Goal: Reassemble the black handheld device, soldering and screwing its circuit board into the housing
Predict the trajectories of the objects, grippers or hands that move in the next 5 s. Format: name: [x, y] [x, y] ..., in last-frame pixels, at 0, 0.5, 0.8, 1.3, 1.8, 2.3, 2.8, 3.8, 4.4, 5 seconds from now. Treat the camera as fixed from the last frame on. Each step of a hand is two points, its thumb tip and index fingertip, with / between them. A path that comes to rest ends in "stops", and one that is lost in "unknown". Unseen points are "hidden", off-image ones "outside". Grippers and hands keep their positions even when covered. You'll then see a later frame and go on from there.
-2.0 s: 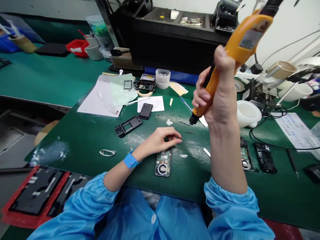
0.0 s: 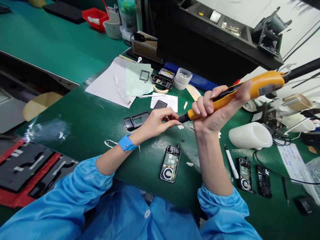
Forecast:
orange electric screwdriver: [235, 95] [230, 98] [203, 98] [202, 101] [205, 99] [210, 99] [214, 97] [223, 150] [219, 150] [213, 151]
left hand: [181, 121]/[177, 122] [176, 123]/[173, 124] [173, 126]/[174, 121] [175, 132]/[175, 129] [177, 132]/[175, 129] [177, 130]/[174, 131] [178, 129]/[177, 133] [173, 150]/[168, 147] stops
right hand: [284, 70]/[214, 98] [260, 77]/[206, 100] [193, 82]/[189, 104] [189, 89]/[190, 106] [190, 88]/[189, 107] [197, 82]/[190, 106] [198, 84]/[192, 105] [249, 152]/[195, 150] [243, 152]/[192, 150] [235, 156]/[189, 154]

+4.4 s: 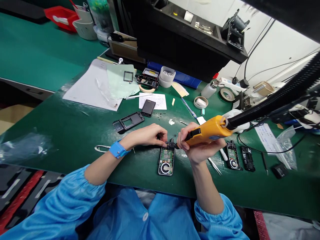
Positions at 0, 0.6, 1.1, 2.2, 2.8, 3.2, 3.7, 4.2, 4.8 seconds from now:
orange electric screwdriver: [205, 133] [201, 136] [196, 136] [222, 129] [215, 135] [210, 134] [216, 138] [209, 134] [199, 140]
left hand: [167, 146]/[163, 144] [167, 145]/[162, 144] [166, 143]/[162, 143] [180, 155]/[170, 149] [177, 147]/[168, 145] [178, 152]/[168, 148] [175, 170]/[166, 160] [170, 144]/[161, 141] [168, 145]/[160, 142]
right hand: [223, 131]/[183, 138] [218, 135]/[181, 143] [215, 132]/[178, 145] [237, 121]/[209, 149] [246, 134]/[191, 142] [236, 131]/[189, 141] [222, 130]/[208, 160] [232, 133]/[188, 143] [221, 138]/[181, 147]

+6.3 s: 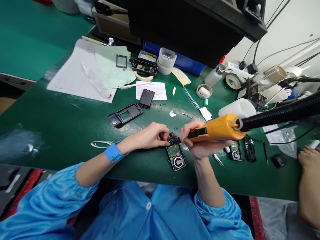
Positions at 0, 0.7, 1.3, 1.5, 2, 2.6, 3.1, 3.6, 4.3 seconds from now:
orange electric screwdriver: [214, 131] [223, 127] [229, 127] [228, 127] [234, 128] [219, 126] [202, 125] [197, 129] [198, 129]
left hand: [170, 144]/[163, 141] [174, 141]/[172, 140] [177, 141]/[171, 140] [177, 141]/[170, 139] [178, 142]/[170, 140] [176, 159]/[182, 134] [178, 162]/[182, 139] [178, 161]/[178, 143] [179, 162]/[178, 143]
right hand: [231, 132]/[187, 138] [248, 126]/[195, 133] [269, 128]/[195, 133] [273, 130]/[194, 133] [274, 132]/[198, 134] [244, 124]/[186, 131] [226, 121]/[178, 131] [215, 124]/[175, 134] [222, 127]/[179, 138]

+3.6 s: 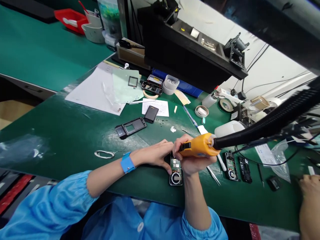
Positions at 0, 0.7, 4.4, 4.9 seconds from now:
orange electric screwdriver: [197, 147] [197, 147] hidden [202, 122]

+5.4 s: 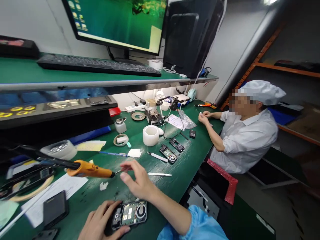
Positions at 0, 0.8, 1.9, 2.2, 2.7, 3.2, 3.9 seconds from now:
black handheld device with exposed circuit board: hidden [118, 212] [112, 221] [116, 219] [107, 222] [115, 221] outside
black back housing with rectangular opening: [46, 235] [46, 235] outside outside [132, 236] [154, 178] [148, 190]
right hand: [118, 174]/[117, 165] [117, 221]/[112, 198] [115, 226]/[106, 203] [123, 223]/[117, 197] outside/[109, 225] [144, 193]/[142, 183] [136, 182]/[117, 197]

